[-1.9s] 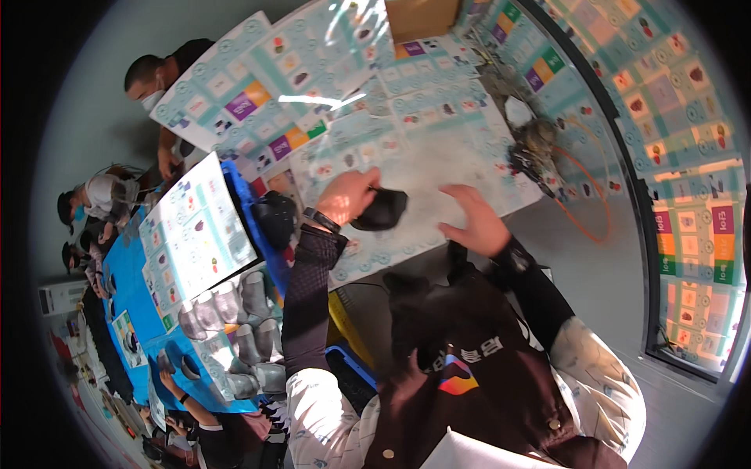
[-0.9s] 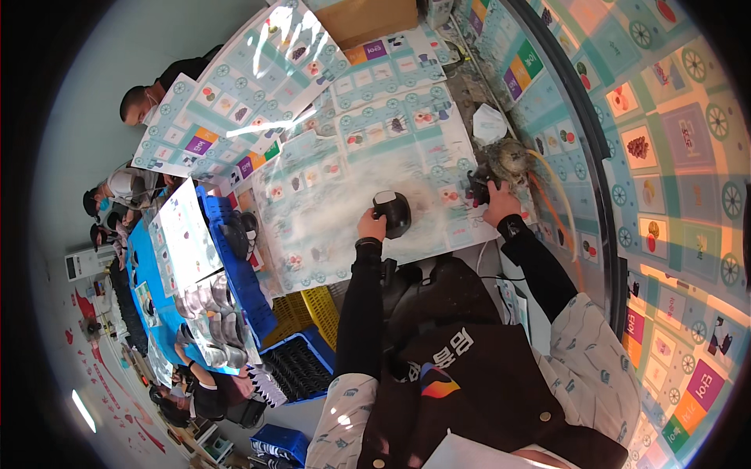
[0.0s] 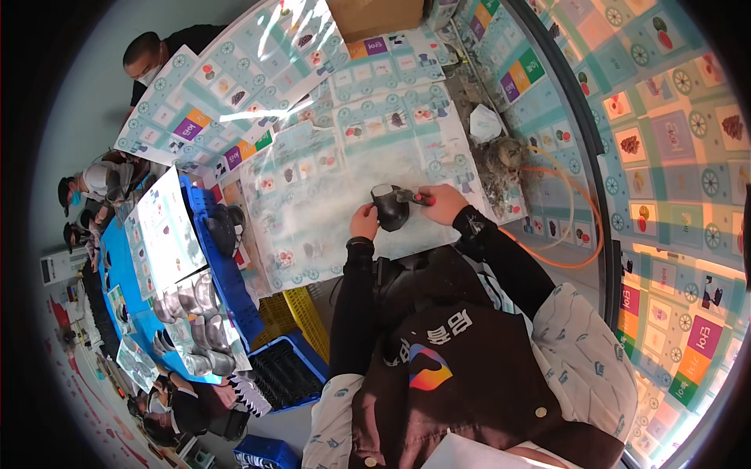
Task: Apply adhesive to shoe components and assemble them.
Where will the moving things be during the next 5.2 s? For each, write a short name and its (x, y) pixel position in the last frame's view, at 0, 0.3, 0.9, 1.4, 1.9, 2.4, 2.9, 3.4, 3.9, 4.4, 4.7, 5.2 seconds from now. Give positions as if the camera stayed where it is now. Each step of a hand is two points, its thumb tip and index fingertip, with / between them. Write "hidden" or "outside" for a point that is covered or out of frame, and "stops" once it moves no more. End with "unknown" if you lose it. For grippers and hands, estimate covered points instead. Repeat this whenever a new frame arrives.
glue spray gun with orange hose: (415, 198) (420, 205) (421, 214) (426, 205) (417, 206) (411, 197) (410, 202) (412, 197) (411, 192) (409, 197) stops
left hand: (374, 205)/(373, 201) (377, 205)/(374, 201) (374, 204)/(374, 201) (382, 205)/(374, 200) (369, 209)/(362, 203) (331, 230)/(329, 228) (333, 232)/(332, 229) stops
right hand: (426, 207)/(421, 201) (429, 206)/(425, 200) (430, 218)/(423, 208) (435, 213)/(431, 207) (419, 216)/(414, 205) (414, 211)/(408, 201) (412, 208)/(404, 197) (412, 205)/(405, 195) (415, 200)/(409, 194) (410, 206)/(403, 195) (412, 207)/(407, 200) (412, 212)/(409, 209)

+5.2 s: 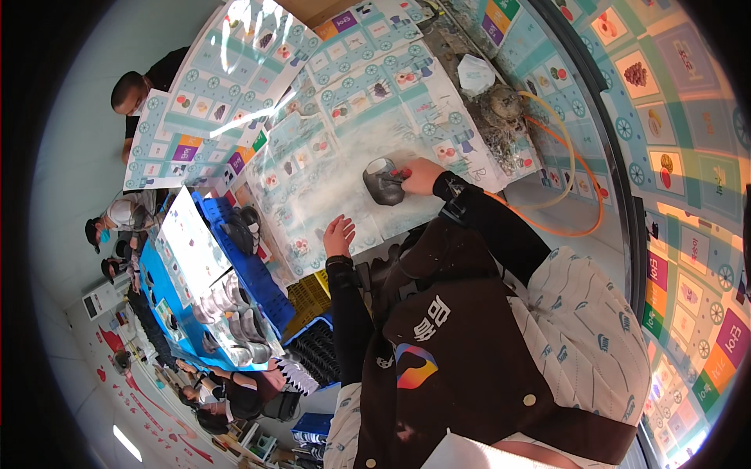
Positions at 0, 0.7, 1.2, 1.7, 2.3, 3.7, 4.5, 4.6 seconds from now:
black curved shoe heel piece: (383, 182) (383, 182) (383, 182) (378, 180) (191, 330) (195, 319) stops
glue spray gun with orange hose: (395, 176) (398, 183) (422, 175) (479, 158) hidden (453, 180) stops
left hand: (340, 215)/(343, 212) (342, 213)/(344, 210) (353, 174)/(339, 185) (393, 174)/(352, 180) (221, 329)/(198, 332) (242, 263)/(232, 261) (253, 194)/(260, 183) (252, 188)/(258, 178)
right hand: (409, 183)/(407, 180) (410, 184)/(406, 180) (436, 178)/(431, 173) (489, 166)/(485, 142) (423, 171)/(415, 163) (370, 219)/(366, 211) (458, 261)/(458, 253) (451, 261)/(452, 251)

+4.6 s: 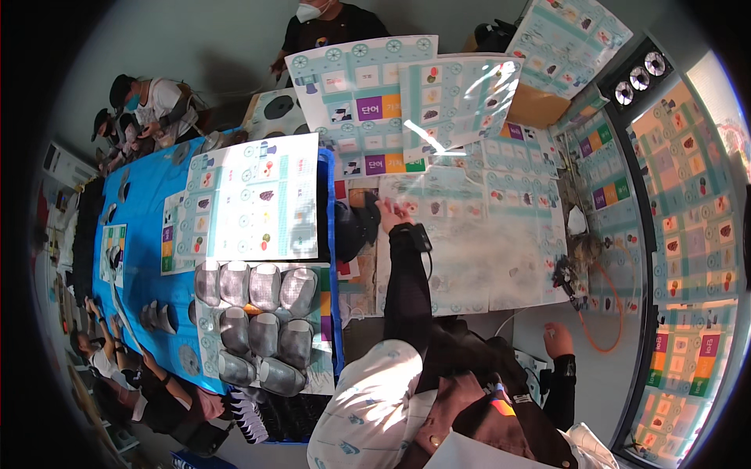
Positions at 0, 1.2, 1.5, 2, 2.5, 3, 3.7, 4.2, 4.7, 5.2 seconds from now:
glue spray gun with orange hose: (564, 278) (559, 271) (572, 270) (565, 270) (565, 261) (563, 278) (566, 272) (567, 267) (556, 261) (560, 259)
black curved shoe heel piece: (366, 218) (515, 266) (520, 264) (522, 264) (523, 264) (530, 264) (541, 263) (540, 261) (546, 260) (546, 260)
left hand: (380, 195)/(390, 192) (509, 267)/(502, 262) (511, 264)/(502, 259) (506, 259)/(498, 257) (503, 261)/(498, 257) (508, 260)/(501, 257) (513, 260)/(506, 257) (505, 258)/(498, 255) (499, 256)/(494, 253) (481, 251)/(476, 247)
right hand: (546, 333)/(547, 327) (558, 282)/(561, 269) (568, 281)/(567, 272) (562, 274)/(556, 271) (563, 270)/(558, 267) (561, 282)/(557, 280) (560, 281)/(556, 280) (557, 274)/(551, 272) (547, 267)/(542, 266) (551, 266)/(543, 259)

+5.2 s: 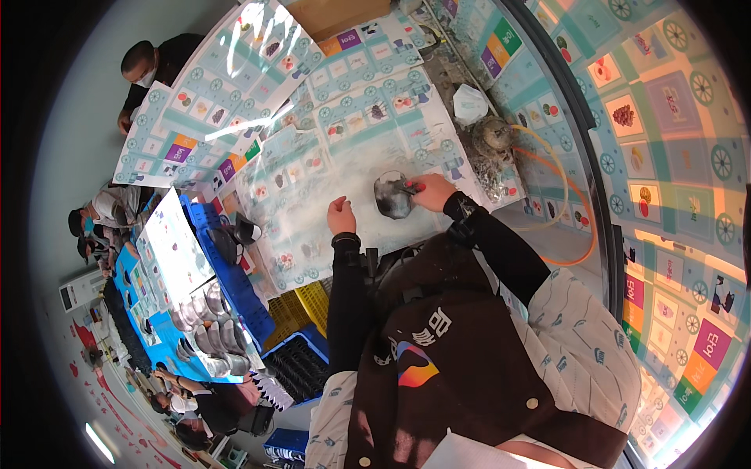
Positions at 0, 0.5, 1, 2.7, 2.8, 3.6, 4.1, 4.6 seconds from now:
black curved shoe heel piece: hidden hidden hidden (178, 325) (178, 325) (173, 343) (148, 369) (130, 332)
glue spray gun with orange hose: (407, 189) (427, 194) (469, 184) stops
black curved shoe heel piece: (393, 196) (393, 196) (391, 187) (193, 349) (193, 349) (185, 363) (161, 384) (136, 350)
printed board loaded with glued heel pieces: (212, 331) (212, 331) (212, 331) (212, 331) (212, 331) (214, 350) (183, 367) (149, 328)
left hand: (345, 200)/(343, 196) (349, 195)/(339, 197) (409, 186)/(360, 180) (261, 374)/(263, 368) (262, 370)/(264, 364) (260, 370)/(254, 368) (227, 385)/(221, 384) (173, 337)/(171, 335)
right hand: (418, 194)/(408, 185) (428, 203)/(418, 197) (473, 194)/(470, 173) (315, 238)/(309, 233) (311, 238)/(305, 234) (297, 234)/(291, 233) (259, 260)/(254, 257) (307, 278)/(304, 272)

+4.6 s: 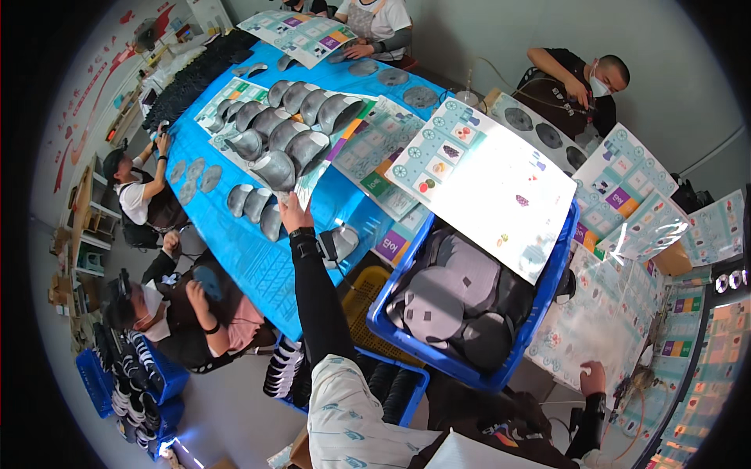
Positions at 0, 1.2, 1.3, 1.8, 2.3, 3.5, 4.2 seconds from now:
black curved shoe heel piece: (282, 94) (311, 102) (311, 102) (311, 102) hidden hidden hidden
black curved shoe heel piece: (237, 113) (283, 126) (283, 126) (283, 126) hidden hidden hidden
printed board loaded with glued heel pieces: (285, 132) (318, 146) stops
printed board with colored squares: (378, 147) (374, 143) (387, 131) (435, 109) (475, 310) (337, 321) (477, 356)
left hand: (291, 191)/(286, 183) (355, 174)/(357, 177) (359, 154)/(363, 149) (387, 177)/(398, 159) (408, 376)/(402, 357) (324, 395)/(314, 378) (399, 425)/(402, 414)
right hand: (584, 371)/(584, 365) (570, 367)/(570, 359) (571, 371)/(571, 364) (566, 362)/(566, 355) (576, 354)/(574, 348) (561, 352)/(558, 345) (572, 327)/(570, 322)

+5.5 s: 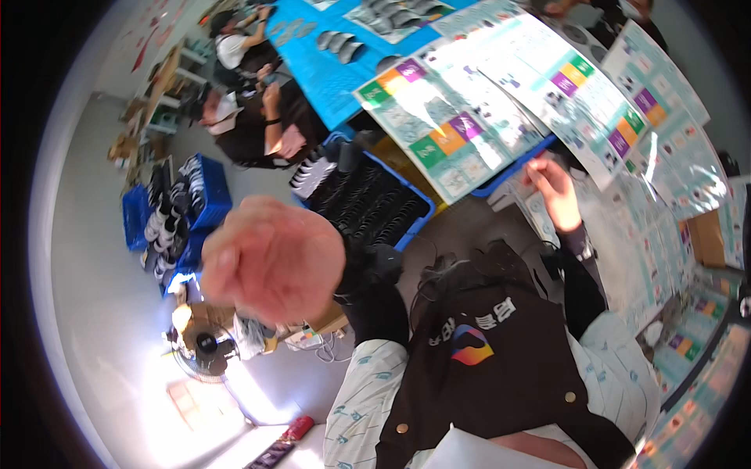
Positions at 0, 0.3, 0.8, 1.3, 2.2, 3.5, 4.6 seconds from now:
black curved shoe heel piece: hidden hidden hidden hidden hidden (526, 275) (590, 241)
left hand: (248, 299)/(228, 249) (330, 404)/(304, 372) (371, 420)/(376, 410) (340, 382)/(337, 362) (424, 185)/(426, 186) (524, 264)/(523, 255) (584, 248)/(583, 236)
right hand: (527, 173)/(524, 172) (474, 241)/(480, 241) (443, 315)/(483, 284) (444, 285)/(458, 284) (555, 191)/(552, 190) (542, 262)/(542, 247) (619, 310)/(639, 285)

